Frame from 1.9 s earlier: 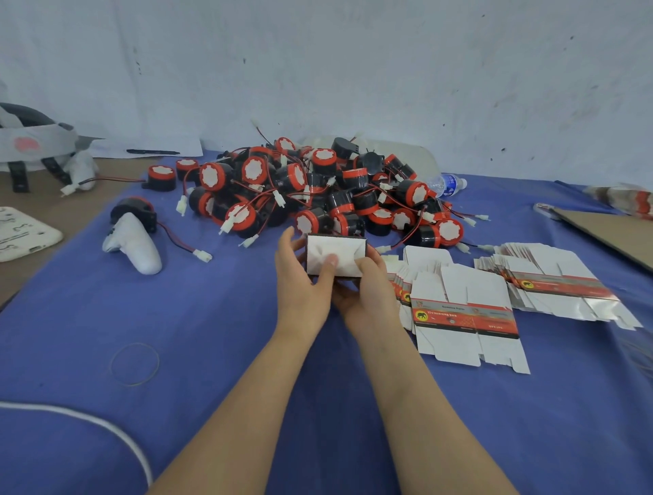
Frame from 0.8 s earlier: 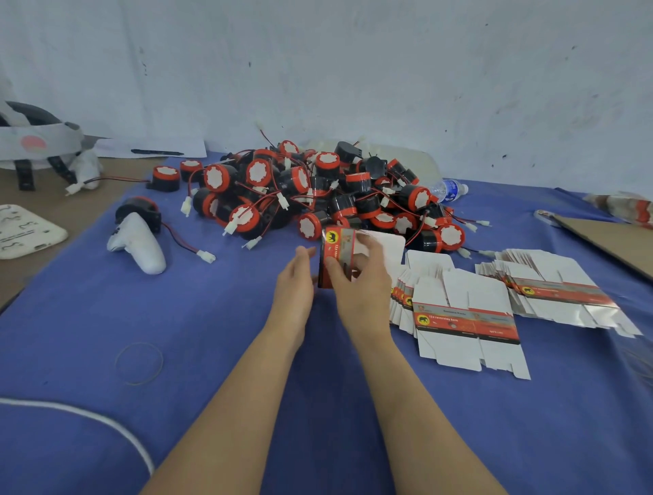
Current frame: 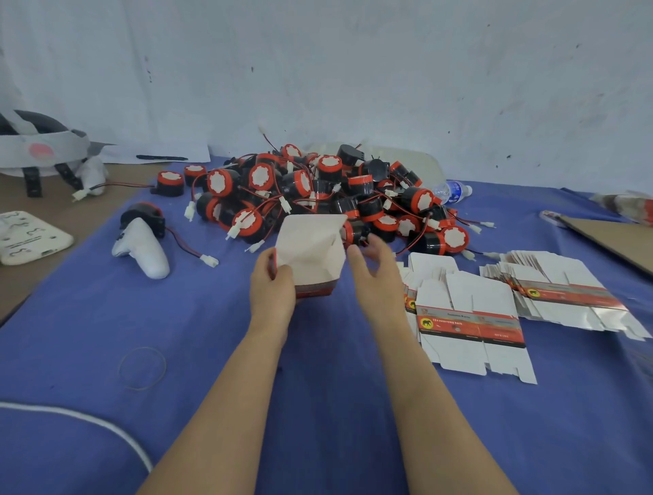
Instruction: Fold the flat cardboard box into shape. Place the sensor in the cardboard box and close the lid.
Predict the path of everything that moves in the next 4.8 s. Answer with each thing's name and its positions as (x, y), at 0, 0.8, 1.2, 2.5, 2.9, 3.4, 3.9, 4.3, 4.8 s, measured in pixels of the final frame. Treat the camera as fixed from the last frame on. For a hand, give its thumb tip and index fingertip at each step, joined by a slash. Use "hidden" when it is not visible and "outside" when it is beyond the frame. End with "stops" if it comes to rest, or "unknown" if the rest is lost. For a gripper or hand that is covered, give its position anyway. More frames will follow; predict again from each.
small red and white cardboard box: (308, 263) (306, 261) (312, 271) (174, 203) (253, 236) (316, 261) (314, 265) (321, 272) (322, 265)
round red and black wired sensor: (143, 217) (143, 217) (143, 217) (232, 243) (301, 284) (359, 230) (361, 265) (378, 250) (405, 225)
left hand: (286, 269)/(290, 245) (273, 228)/(299, 244) (292, 231)/(309, 251) (106, 210)/(144, 199) (202, 236)/(237, 233) (331, 275)/(300, 251) (306, 291)/(293, 244) (284, 254)/(298, 284) (273, 269)/(278, 257)
right hand: (350, 246)/(356, 234) (354, 237)/(323, 251) (347, 250)/(330, 265) (338, 275)/(336, 279) (287, 273)/(306, 264) (343, 234)/(367, 202) (337, 258)/(362, 250) (367, 256)/(362, 266) (389, 227)/(426, 198)

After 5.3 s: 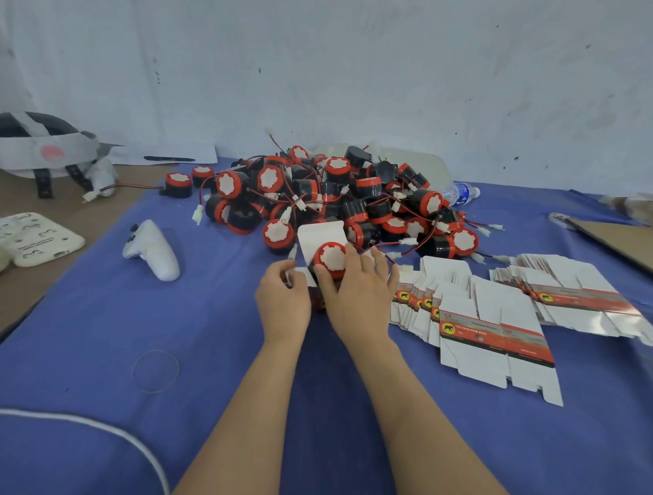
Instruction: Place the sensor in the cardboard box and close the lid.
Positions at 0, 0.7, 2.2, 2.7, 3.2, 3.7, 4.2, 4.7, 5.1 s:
small red and white cardboard box: (319, 267) (325, 271) (321, 272) (331, 267) (326, 256) (344, 256) (309, 252) (334, 253) (333, 251)
round red and black wired sensor: (331, 260) (341, 263) (338, 265) (327, 277) (316, 266) (331, 261) (298, 260) (332, 259) (324, 260)
left hand: (289, 268)/(289, 255) (299, 266)/(296, 250) (294, 267)/(280, 243) (317, 267)/(312, 271) (306, 259)/(303, 245) (334, 257)/(315, 229) (294, 248)/(280, 241) (326, 257)/(303, 228) (320, 253)/(294, 231)
right hand: (320, 262)/(349, 241) (329, 261)/(352, 243) (326, 259)/(348, 245) (336, 259)/(338, 273) (338, 269)/(328, 255) (422, 229)/(437, 238) (367, 239)/(361, 241) (359, 276)/(346, 268) (342, 276)/(326, 268)

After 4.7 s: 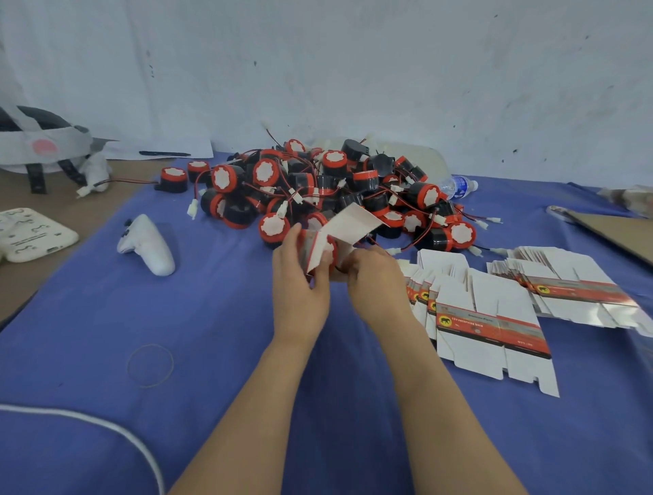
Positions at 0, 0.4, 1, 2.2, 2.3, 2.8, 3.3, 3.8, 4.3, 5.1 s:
small red and white cardboard box: (330, 246) (329, 244) (344, 244) (340, 255) (343, 257) (316, 267) (336, 268) (333, 267) (340, 260) (328, 269)
left hand: (322, 250)/(299, 221) (315, 246)/(289, 224) (329, 245)/(315, 227) (317, 230)/(337, 229) (316, 235)/(333, 233) (302, 248)/(308, 239) (326, 249)/(314, 223) (326, 253)/(326, 226) (327, 256)/(308, 225) (309, 261)/(306, 234)
right hand: (355, 269)/(342, 261) (338, 270)/(322, 261) (359, 245)/(356, 243) (354, 251)/(366, 232) (356, 256)/(376, 223) (321, 277)/(311, 254) (350, 243)/(346, 240) (338, 252)/(333, 242) (348, 250)/(363, 237) (321, 261)/(326, 258)

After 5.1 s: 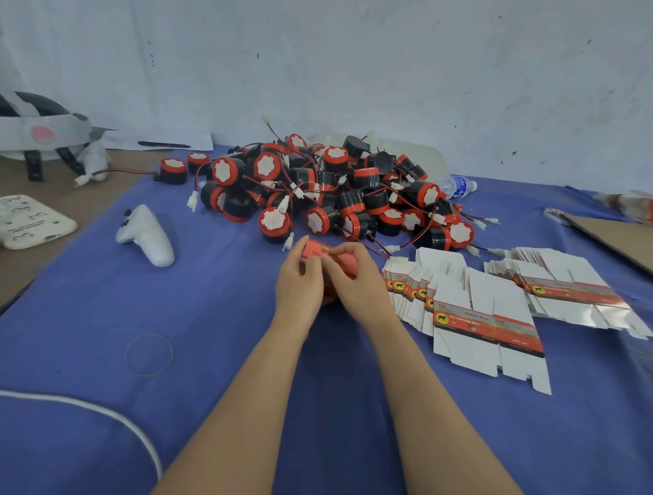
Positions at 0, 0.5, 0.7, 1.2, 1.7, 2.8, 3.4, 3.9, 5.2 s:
small red and white cardboard box: (329, 264) (317, 264) (309, 261) (333, 274) (332, 274) (336, 279) (332, 275) (331, 269) (337, 268)
left hand: (309, 256)/(307, 229) (297, 234)/(300, 225) (294, 233)/(289, 224) (325, 240)/(323, 230) (321, 242)/(324, 238) (329, 244)/(333, 241) (307, 233)/(321, 238) (320, 238)/(323, 239) (318, 237)/(330, 240)
right hand: (322, 256)/(327, 253) (321, 253)/(319, 223) (319, 247)/(310, 227) (346, 246)/(344, 246) (346, 246)/(342, 248) (354, 249)/(349, 258) (351, 246)/(344, 253) (348, 236)/(335, 230) (352, 220)/(331, 208)

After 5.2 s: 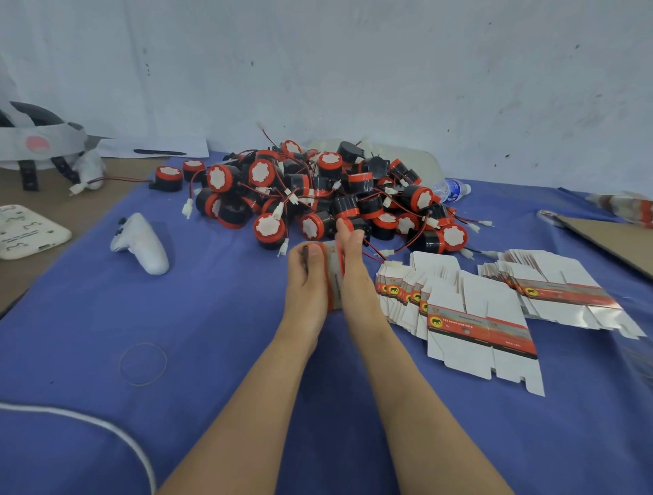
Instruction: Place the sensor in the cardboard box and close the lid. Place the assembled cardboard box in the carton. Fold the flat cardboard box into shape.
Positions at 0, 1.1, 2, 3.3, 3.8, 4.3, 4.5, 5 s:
small red and white cardboard box: (482, 331) hidden (473, 307) (378, 203) (332, 255) (330, 251) (337, 255) (346, 263)

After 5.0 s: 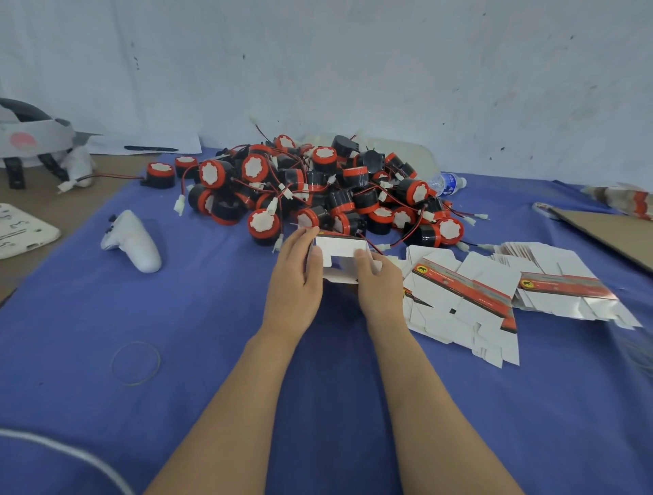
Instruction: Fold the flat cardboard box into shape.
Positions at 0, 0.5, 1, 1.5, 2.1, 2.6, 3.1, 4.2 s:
small red and white cardboard box: (341, 257) (304, 246) (337, 256) (317, 262) (345, 252) (326, 256) (325, 259) (339, 246)
left hand: (313, 246)/(315, 224) (282, 255)/(278, 220) (328, 238)/(327, 221) (299, 250)/(292, 226) (319, 257)/(339, 257) (315, 256)/(288, 222) (308, 261)/(306, 236) (313, 240)/(314, 224)
right hand: (360, 246)/(352, 256) (339, 239)/(331, 236) (346, 256)/(348, 255) (333, 267)/(341, 243) (356, 261)/(364, 256) (329, 254)/(348, 246) (333, 263)/(351, 243) (336, 251)/(340, 236)

